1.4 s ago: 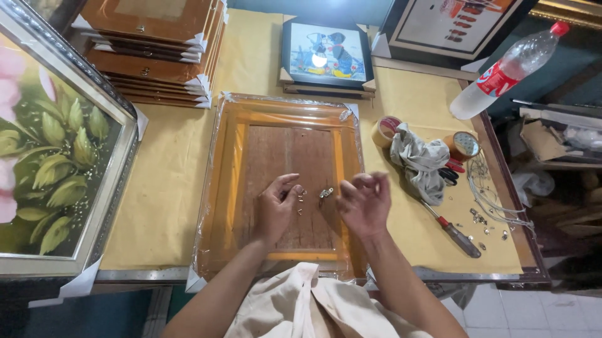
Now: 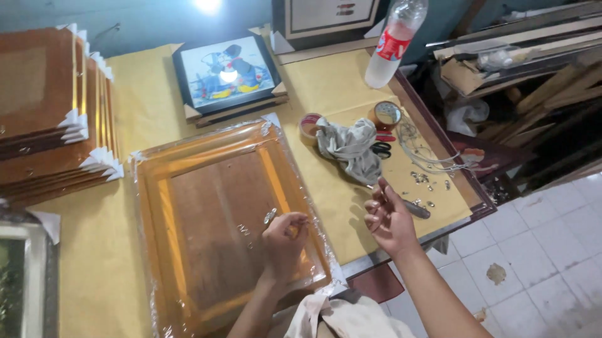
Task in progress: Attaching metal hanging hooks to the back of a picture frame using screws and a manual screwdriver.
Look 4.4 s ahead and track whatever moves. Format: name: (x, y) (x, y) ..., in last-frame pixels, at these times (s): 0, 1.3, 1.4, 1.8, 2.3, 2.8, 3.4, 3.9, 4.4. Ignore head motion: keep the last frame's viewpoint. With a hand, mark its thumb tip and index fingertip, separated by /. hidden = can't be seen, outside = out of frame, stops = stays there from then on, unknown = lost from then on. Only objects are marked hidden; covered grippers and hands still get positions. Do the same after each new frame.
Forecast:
small metal hanger plate: hidden hidden hidden hidden hidden (451, 168) (347, 216) (307, 219) (323, 210)
left hand: (303, 225)/(307, 220) (426, 200)/(426, 196) (427, 200)/(428, 197) (427, 202)/(430, 199) (429, 195)/(432, 194) (410, 202)/(414, 195) (341, 223)/(341, 221) (305, 225)/(308, 226) (323, 219)/(323, 214)
right hand: (387, 187)/(381, 181) (437, 204)/(435, 200) (440, 203)/(439, 201) (463, 176)/(458, 175) (471, 172)/(467, 174) (455, 171)/(455, 168) (351, 215)/(347, 214) (311, 218)/(308, 215) (326, 210)/(326, 208)

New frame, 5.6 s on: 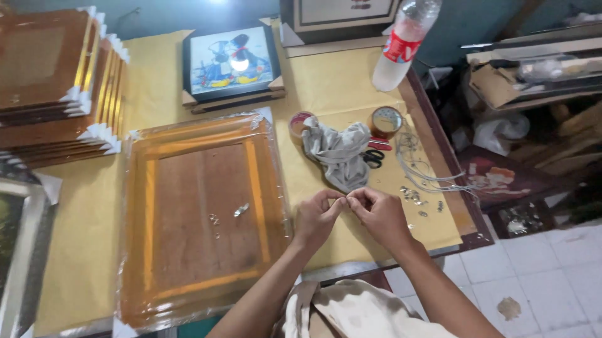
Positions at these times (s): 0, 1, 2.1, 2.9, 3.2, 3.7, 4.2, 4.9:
small metal hanger plate: (346, 197) (435, 194) hidden (191, 225) (190, 227) (191, 229) stops
left hand: (342, 200)/(342, 197) (432, 198)/(430, 192) (249, 221)/(249, 213) (180, 232)/(178, 229) (181, 233)/(179, 232) (184, 233)/(183, 232) (188, 237)/(185, 232) (183, 240)/(182, 235)
right hand: (350, 200)/(349, 201) (442, 198)/(438, 195) (303, 219)/(299, 212) (206, 226)/(203, 215) (203, 230)/(195, 220) (203, 231)/(198, 219) (205, 229)/(201, 218) (207, 232)/(211, 236)

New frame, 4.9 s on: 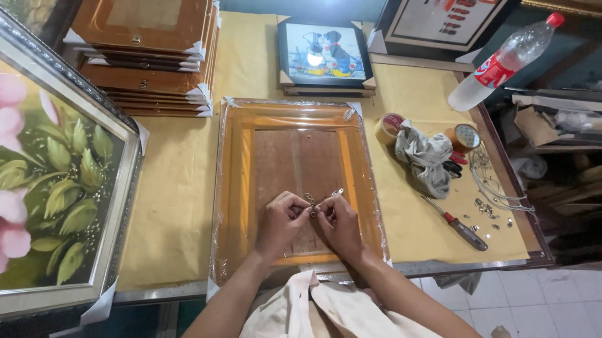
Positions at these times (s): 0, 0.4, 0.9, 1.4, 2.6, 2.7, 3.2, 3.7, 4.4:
small metal hanger plate: (313, 207) (312, 208) (312, 203) (307, 197) stops
small metal hanger ring: (313, 215) (313, 215) (313, 215) (313, 215) (314, 203) (322, 192) (312, 197) stops
left hand: (309, 212)/(309, 207) (307, 209)/(309, 206) (308, 207)/(308, 205) (299, 198)/(300, 198) stops
right hand: (318, 210)/(325, 214) (316, 210)/(322, 202) (320, 209)/(323, 199) (326, 205)/(325, 198) (316, 207)/(318, 206) (324, 191)/(325, 195) (318, 202)/(313, 194) stops

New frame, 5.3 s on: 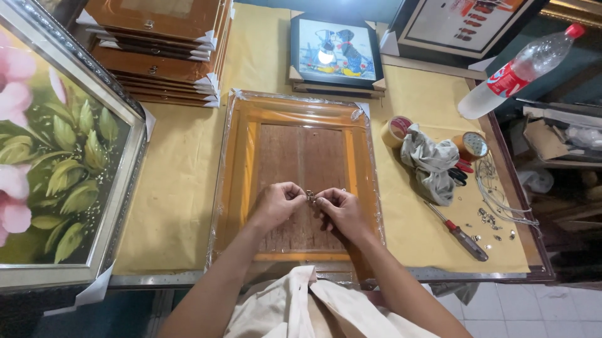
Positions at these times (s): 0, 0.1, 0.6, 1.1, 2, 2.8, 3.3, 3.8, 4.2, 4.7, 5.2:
small metal hanger plate: (310, 197) (310, 198) (310, 199) (312, 197) (310, 194) (309, 194) (310, 195) (313, 201) (313, 205) (313, 206) (317, 208)
left hand: (303, 200)/(304, 200) (303, 200)/(304, 200) (303, 201)/(303, 201) (305, 200)/(305, 200) (300, 198)/(301, 197) (304, 197)/(304, 197) (304, 199)/(305, 200) (308, 204)/(307, 201) (308, 206)/(310, 204) (308, 207)/(311, 203) (318, 219)/(311, 208)
right hand: (318, 200)/(315, 198) (318, 200)/(315, 198) (316, 202)/(313, 200) (321, 200)/(319, 193) (311, 201)/(315, 200) (321, 201)/(320, 196) (323, 203)/(327, 187) (319, 204)/(323, 190) (317, 206)/(314, 185) (318, 210)/(318, 189) (321, 209)/(327, 196)

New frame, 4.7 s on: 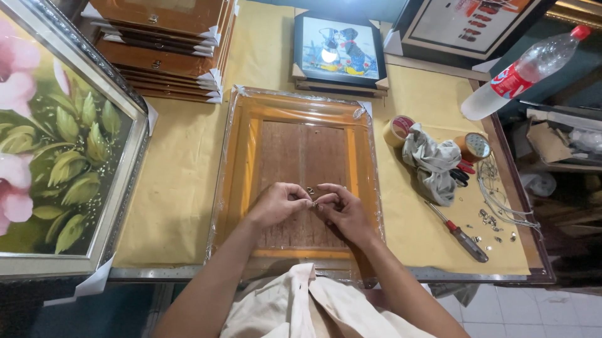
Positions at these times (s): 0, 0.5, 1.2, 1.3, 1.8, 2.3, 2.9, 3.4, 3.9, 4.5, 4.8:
small metal hanger plate: (313, 204) (317, 206) (316, 203) (315, 202) (317, 203) (317, 201) (317, 207) (319, 206) (315, 203) (349, 196) (370, 195)
left hand: (308, 204)/(311, 201) (318, 216)/(312, 205) (312, 207)/(309, 204) (308, 206)/(310, 203) (311, 206)/(314, 203) (312, 206)/(313, 202) (311, 214)/(311, 211) (301, 199)/(305, 195) (308, 211)/(310, 206) (346, 201)/(346, 196) (367, 200)/(368, 196)
right hand: (318, 207)/(319, 186) (321, 207)/(327, 194) (321, 205)/(335, 204) (321, 206)/(336, 206) (323, 207)/(336, 208) (325, 203)/(334, 198) (350, 194)/(353, 186) (338, 193)/(341, 183) (319, 210)/(317, 207) (356, 191)/(347, 193) (372, 199)/(370, 190)

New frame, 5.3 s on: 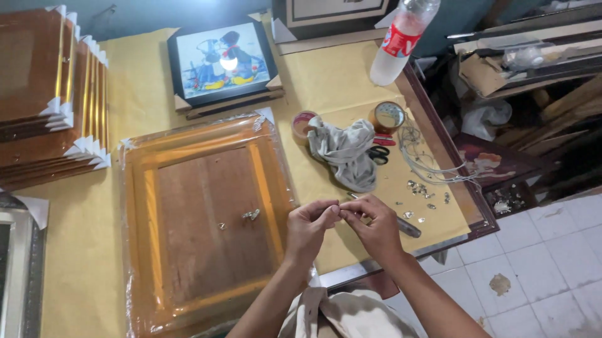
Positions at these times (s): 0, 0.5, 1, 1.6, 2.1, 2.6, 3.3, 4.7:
small metal hanger plate: (339, 207) (415, 186) (421, 180) (421, 174) (423, 178) (404, 196) (393, 203) (286, 222)
small screw: hidden hidden hidden hidden hidden hidden (419, 187) (291, 219)
left hand: (338, 209)/(338, 202) (410, 193)/(410, 184) (416, 186)/(414, 185) (416, 178)/(414, 175) (418, 181)/(416, 178) (398, 198)/(397, 195) (389, 205)/(388, 202) (286, 228)/(284, 222)
right hand: (338, 212)/(339, 205) (416, 191)/(414, 186) (447, 153)/(443, 152) (437, 169)/(433, 167) (440, 175)/(436, 171) (437, 175)/(433, 172) (423, 189)/(422, 188) (294, 224)/(293, 217)

